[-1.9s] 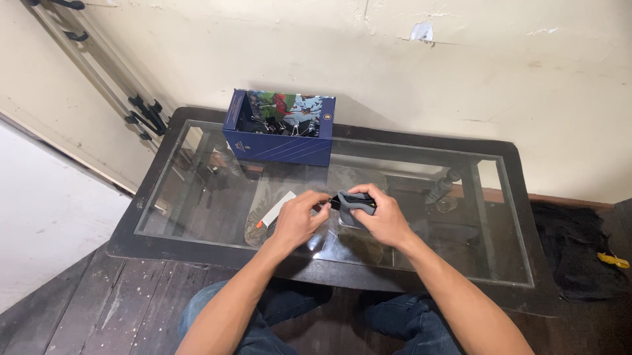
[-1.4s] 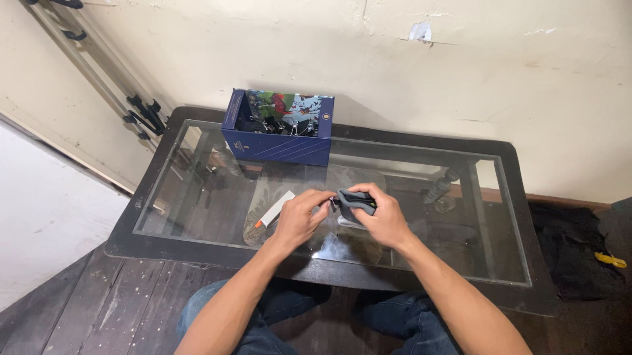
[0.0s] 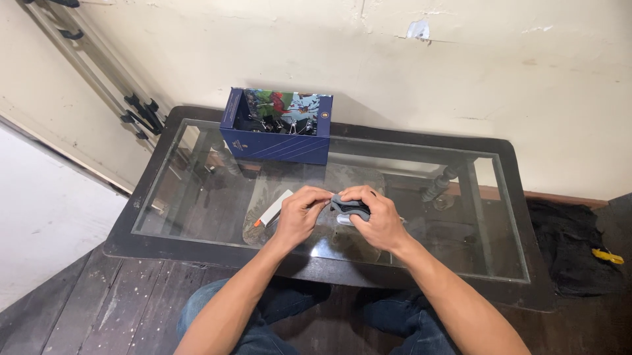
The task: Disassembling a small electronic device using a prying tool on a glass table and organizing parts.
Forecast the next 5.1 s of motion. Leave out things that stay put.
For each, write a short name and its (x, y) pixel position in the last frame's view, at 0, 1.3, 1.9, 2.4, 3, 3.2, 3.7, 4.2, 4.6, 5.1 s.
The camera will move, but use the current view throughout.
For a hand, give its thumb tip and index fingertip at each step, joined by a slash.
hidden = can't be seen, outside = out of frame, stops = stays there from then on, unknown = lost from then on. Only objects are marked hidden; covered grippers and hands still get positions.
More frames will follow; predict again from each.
black binder clip: (334, 206) (334, 206) hidden hidden hidden hidden (338, 201) (345, 205) (344, 204) (350, 197)
folded gray cloth: (352, 207) (353, 206) (354, 209) (355, 209) (358, 208) (358, 209) (354, 206) (358, 209) (359, 210) (370, 204)
left hand: (328, 200)/(334, 198) (329, 199)/(334, 198) (331, 202)/(335, 200) (331, 204)/(336, 204) (333, 203)/(337, 201) (334, 205)/(338, 202) (333, 204)/(331, 198) (336, 210)/(341, 206) (336, 209)/(340, 203) (330, 205)/(332, 200)
right hand: (353, 213)/(344, 201) (356, 212)/(346, 198) (356, 214)/(346, 204) (359, 216)/(347, 206) (360, 215)/(348, 203) (360, 214)/(350, 203) (344, 215)/(345, 196) (349, 214)/(349, 203) (350, 216)/(350, 205) (358, 208)/(359, 198)

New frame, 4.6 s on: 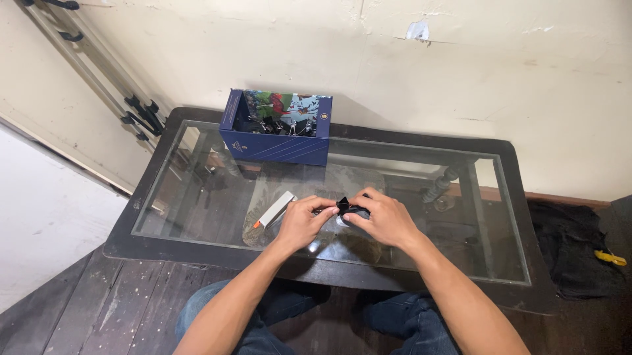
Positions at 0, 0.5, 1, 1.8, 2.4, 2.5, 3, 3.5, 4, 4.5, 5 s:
black binder clip: (343, 205) (349, 199) (304, 128) hidden hidden hidden hidden hidden hidden hidden hidden
folded gray cloth: (357, 212) (369, 205) (380, 211) (425, 192) (419, 204) (419, 197) (355, 200) (331, 201) (336, 201) stops
red utility knife: hidden hidden (369, 213) (369, 213) (375, 214) (372, 212) (338, 199) (316, 200) (331, 180) (338, 177) (334, 181)
left hand: (335, 210)/(339, 204) (329, 207)/(331, 202) (290, 140)/(291, 135) (312, 162)/(315, 160) (357, 213)/(358, 205) (356, 216)/(357, 208) (331, 193)/(339, 195) (324, 204)/(329, 196) (331, 208)/(327, 187) (331, 217)/(326, 193) (332, 219)/(328, 192)
right hand: (349, 218)/(349, 207) (357, 210)/(358, 200) (371, 203)/(373, 194) (416, 199)/(424, 184) (421, 217)/(427, 190) (420, 208)/(423, 184) (360, 215)/(352, 183) (341, 214)/(328, 190) (342, 217)/(328, 197) stops

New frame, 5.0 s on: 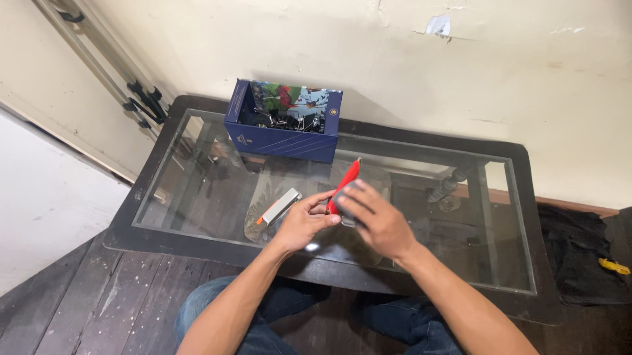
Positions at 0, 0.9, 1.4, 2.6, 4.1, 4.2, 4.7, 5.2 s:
folded gray cloth: (348, 200) (358, 199) (347, 214) (355, 206) stops
red utility knife: (345, 184) (350, 197) (351, 190) (351, 192) stops
right hand: (352, 219)/(338, 199) (365, 216)/(354, 190) (351, 222)/(340, 201) (360, 218)/(348, 196) stops

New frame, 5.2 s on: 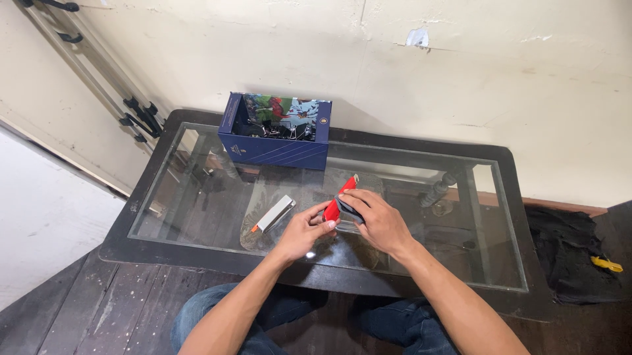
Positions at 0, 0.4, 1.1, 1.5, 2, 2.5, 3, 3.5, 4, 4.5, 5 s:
folded gray cloth: (349, 208) (349, 208) (348, 207) (348, 207) (349, 207) (357, 201) (361, 199) (345, 215) (366, 198) (343, 219) (369, 197)
right hand: (356, 219)/(342, 200) (356, 218)/(342, 199) (357, 218)/(343, 199) (356, 218)/(342, 200) (356, 218)/(342, 198) (361, 213)/(349, 191) (364, 209)/(355, 188) (349, 222)/(335, 204) (368, 209)/(358, 186) (348, 227)/(332, 209) (371, 207)/(362, 184)

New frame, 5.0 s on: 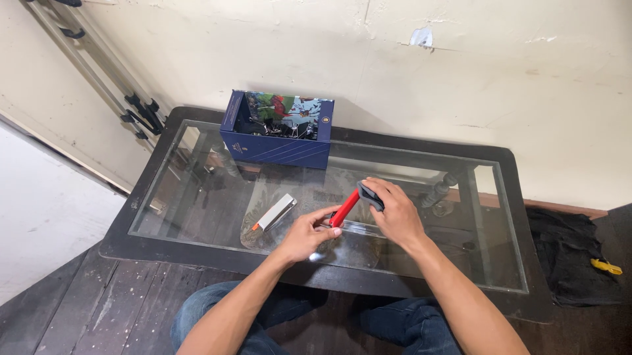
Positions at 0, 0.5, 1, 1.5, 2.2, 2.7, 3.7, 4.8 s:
folded gray cloth: (370, 196) (350, 214) (349, 214) (373, 196) (352, 208) (360, 206) stops
red utility knife: (349, 204) (346, 196) (344, 196) (348, 205) (332, 206) (336, 207) stops
left hand: (341, 235)/(340, 206) (339, 227)/(337, 202) (337, 220)/(336, 201) (335, 234)/(337, 210) (325, 217)/(330, 202) (330, 217)/(336, 204) stops
right hand: (373, 206)/(364, 183) (354, 220)/(339, 202) (353, 221)/(339, 202) (376, 206)/(368, 184) (357, 219)/(347, 197) (365, 216)/(355, 196) stops

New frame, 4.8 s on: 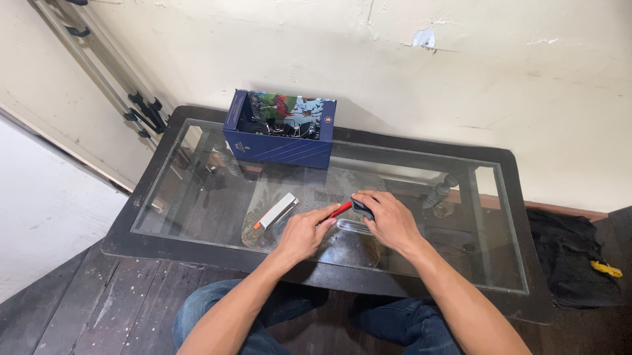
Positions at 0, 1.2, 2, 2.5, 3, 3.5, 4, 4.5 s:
folded gray cloth: (362, 208) (362, 209) (351, 215) (364, 203) (351, 212) (363, 207) (349, 216) (352, 216)
right hand: (367, 218)/(356, 200) (367, 219)/(356, 200) (357, 226)/(343, 205) (368, 215)/(358, 194) (352, 221)/(341, 200) (363, 216)/(353, 195) (351, 224)/(339, 202) (350, 224)/(341, 202)

